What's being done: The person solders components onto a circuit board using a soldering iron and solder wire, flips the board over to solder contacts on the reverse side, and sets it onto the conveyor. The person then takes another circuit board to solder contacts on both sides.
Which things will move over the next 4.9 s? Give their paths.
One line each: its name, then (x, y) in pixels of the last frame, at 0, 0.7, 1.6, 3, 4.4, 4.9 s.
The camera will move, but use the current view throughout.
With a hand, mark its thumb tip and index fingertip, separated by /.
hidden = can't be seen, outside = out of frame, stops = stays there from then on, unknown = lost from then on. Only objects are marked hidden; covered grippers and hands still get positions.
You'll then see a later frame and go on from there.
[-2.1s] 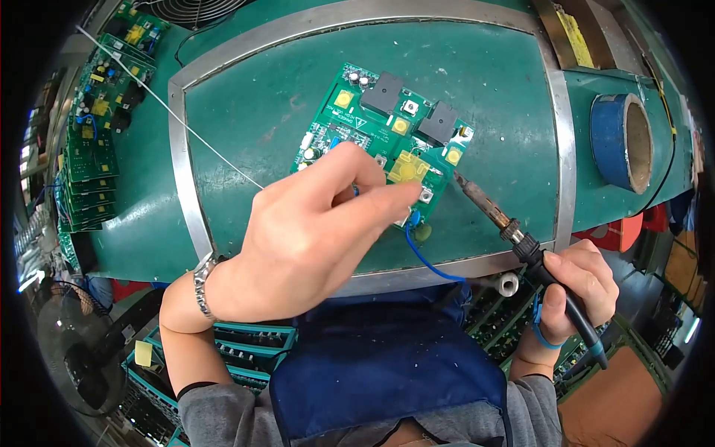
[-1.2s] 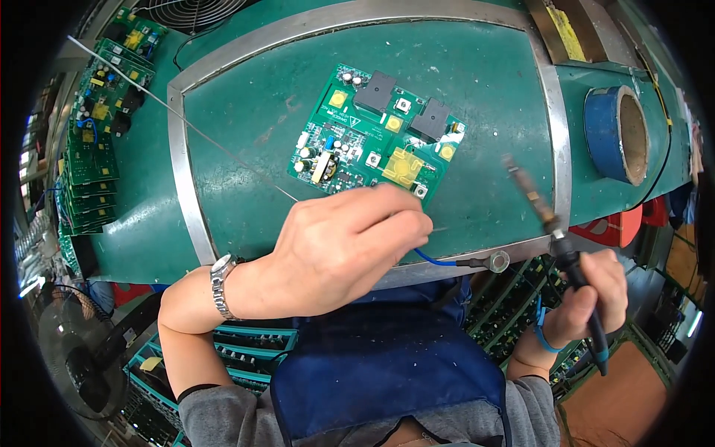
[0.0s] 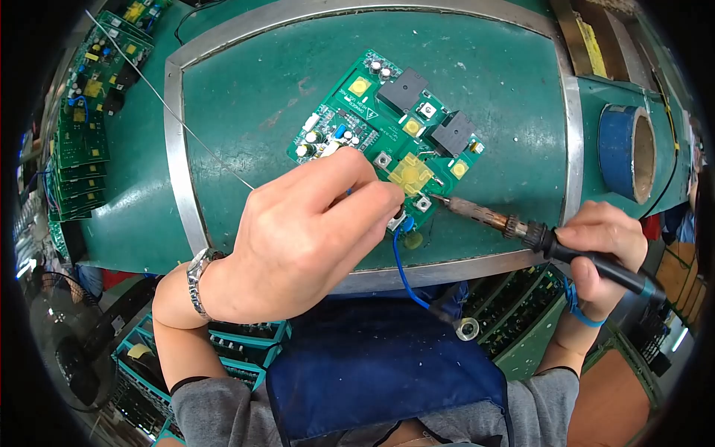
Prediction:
green circuit board with blue lead: (389, 140) (389, 140) (389, 140) (389, 140) (393, 144) (433, 190)
soldering iron: (542, 239) (529, 200) (547, 211) (490, 227) (639, 241) (642, 250)
solder wire: (210, 151) (221, 158) (190, 163) (206, 153) (184, 112) (159, 103)
left hand: (374, 210)/(389, 197) (379, 216)/(404, 195) (343, 205)/(363, 182) (348, 195)/(357, 176) (331, 174)/(345, 136) (395, 196)/(366, 184)
right hand: (566, 274)/(563, 229) (568, 230)/(548, 189) (589, 260)/(574, 206) (505, 259)/(499, 244) (642, 260)/(650, 244) (640, 285)/(650, 263)

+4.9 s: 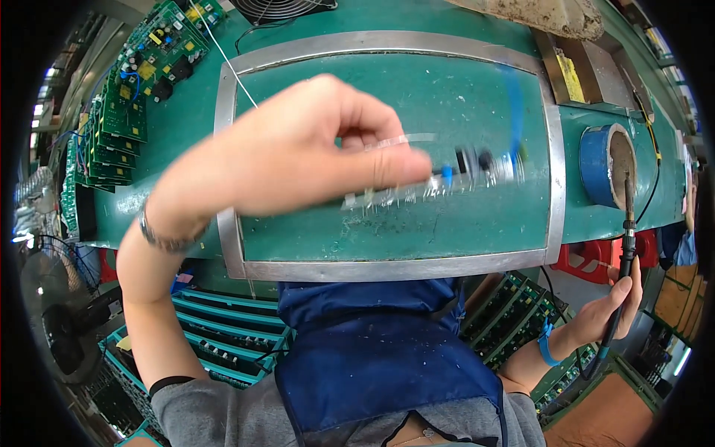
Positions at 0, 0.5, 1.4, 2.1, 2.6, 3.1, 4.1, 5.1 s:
green circuit board with blue lead: (436, 182) (418, 158) (436, 171) stops
soldering iron: (628, 248) (624, 262) (571, 236) (502, 246) (500, 239) (495, 240) (478, 252) (479, 254)
solder wire: (242, 87) (225, 64) (174, 83) (263, 113) (274, 108) (281, 108) (270, 119) (240, 117)
left hand: (408, 179)/(386, 175) (363, 101)/(359, 88) (349, 237)/(353, 230) (383, 182)/(404, 167) (392, 181)/(415, 163) (393, 182)/(418, 165) (377, 196)/(396, 179) (347, 186)/(363, 174)
right hand: (629, 279)/(637, 259) (623, 285)/(633, 268) (557, 269)/(582, 248) (512, 276)/(521, 251) (507, 270)/(517, 245) (502, 268)/(511, 245) (487, 282)/(493, 260) (493, 286)/(499, 262)

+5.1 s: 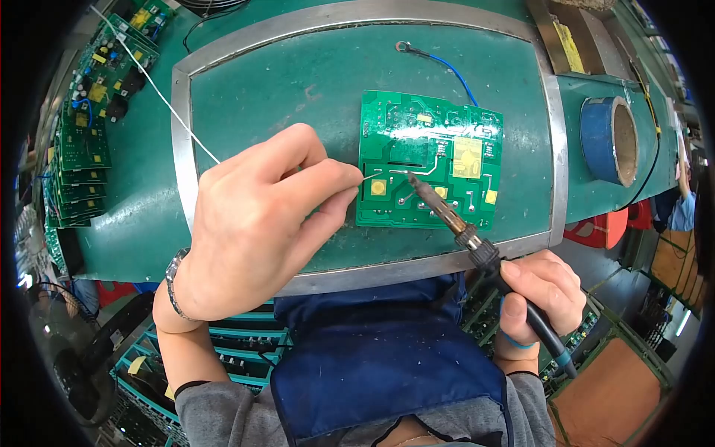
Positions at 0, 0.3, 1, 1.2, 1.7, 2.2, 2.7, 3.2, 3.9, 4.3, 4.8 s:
soldering iron: (485, 255) (460, 248) (506, 262) (501, 264) (486, 266) (476, 273) (475, 280) (496, 288) (489, 277) (478, 282) (493, 284)
solder wire: (190, 132) (192, 134) (218, 138) (230, 129) (236, 128) (229, 129) (227, 131) (220, 135) (237, 128) (223, 129) (227, 152)
left hand: (328, 192)/(344, 177) (329, 192)/(345, 178) (360, 217)/(378, 199) (376, 222)/(395, 203) (378, 221)/(399, 200) (366, 221)/(386, 202) (364, 221)/(378, 206) (356, 217)/(367, 199) (383, 228)/(401, 210) (365, 218)/(395, 201) (384, 238)/(407, 223)
right hand: (501, 288)/(507, 264) (471, 277)/(475, 254) (519, 298)/(529, 268) (513, 296)/(523, 268) (499, 296)/(504, 272) (487, 300)/(493, 278) (481, 309)/(489, 287) (502, 324)/(515, 298) (503, 304)/(508, 281) (488, 317)/(495, 300) (506, 317)/(514, 292)

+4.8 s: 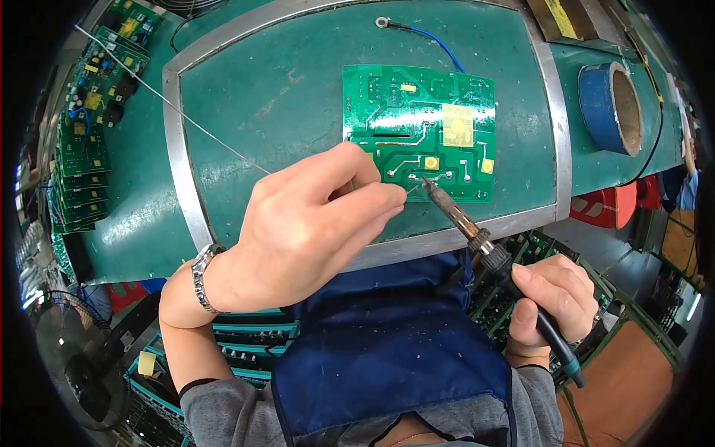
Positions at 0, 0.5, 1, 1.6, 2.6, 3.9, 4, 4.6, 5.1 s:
soldering iron: (496, 259) (497, 254) (502, 252) (506, 252) (514, 250) (528, 251) (530, 250) (532, 256) (550, 255)
solder wire: (212, 137) (222, 130) (231, 124) (240, 119) (243, 123) (270, 105) (271, 104) (271, 109) (256, 116)
left hand: (376, 214)/(398, 196) (380, 209)/(406, 187) (384, 203)/(417, 184) (382, 200)/(421, 181) (403, 197)/(426, 178) (415, 192)/(450, 174) (417, 192)/(452, 172) (414, 209)/(453, 185) (424, 201)/(454, 188)
right hand: (512, 295)/(519, 267) (513, 289)/(518, 261) (519, 287)/(525, 259) (523, 287)/(528, 257) (529, 286)/(537, 256) (545, 285)/(549, 257) (546, 282)/(550, 255) (547, 292)/(552, 261) (562, 294)/(568, 265)

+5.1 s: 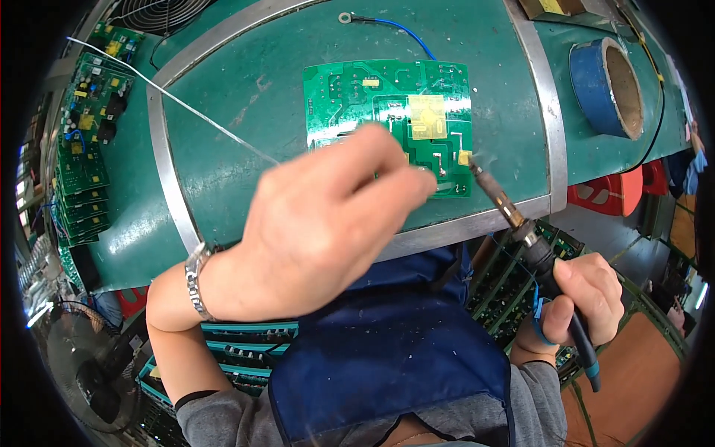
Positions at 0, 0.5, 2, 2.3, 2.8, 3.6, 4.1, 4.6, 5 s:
green circuit board with blue lead: (390, 125) (390, 125) (390, 125) (390, 125) (390, 125) (393, 106) (405, 95) (407, 80) (408, 81)
soldering iron: (537, 254) (529, 217) (655, 184) (655, 174) (604, 158) (517, 112) (518, 111) (496, 115) (494, 113)
solder wire: (221, 130) (227, 103) (217, 91) (213, 121) (145, 114) (165, 134) (205, 67) (227, 80) (229, 77)
left hand: (396, 200)/(426, 185) (406, 151)/(424, 135) (398, 175)/(434, 119) (375, 212)/(405, 194) (298, 150)/(306, 133) (315, 137)/(313, 130) (387, 145)/(413, 102) (438, 157)/(456, 143) (431, 154)/(454, 140)
right hand: (551, 298)/(559, 264) (542, 255)/(549, 224) (647, 196)/(650, 179) (650, 203)/(652, 186) (620, 243)/(601, 170) (483, 167)/(505, 128) (484, 164)/(504, 124) (477, 162)/(500, 125) (477, 163)/(498, 124)

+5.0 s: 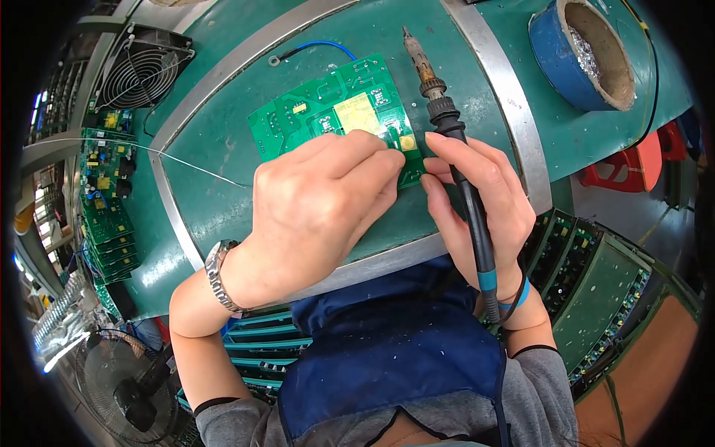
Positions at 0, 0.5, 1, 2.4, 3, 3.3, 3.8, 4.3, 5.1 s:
green circuit board with blue lead: (335, 118) (324, 117) (321, 106) (325, 136) (321, 144) stops
soldering iron: (447, 121) (445, 119) (442, 114) hidden outside outside stops
solder wire: (184, 163) (181, 166) (174, 165) (151, 152) (183, 159) (190, 148) (180, 153) (191, 161) (155, 162)
left hand: (378, 182)/(392, 165) (378, 173)/(382, 163) (385, 156)/(378, 135) (293, 216)/(256, 100) (305, 226)/(263, 106) (315, 216)/(266, 100) (312, 214)/(252, 95) (318, 204)/(269, 100) (311, 211)/(261, 98)

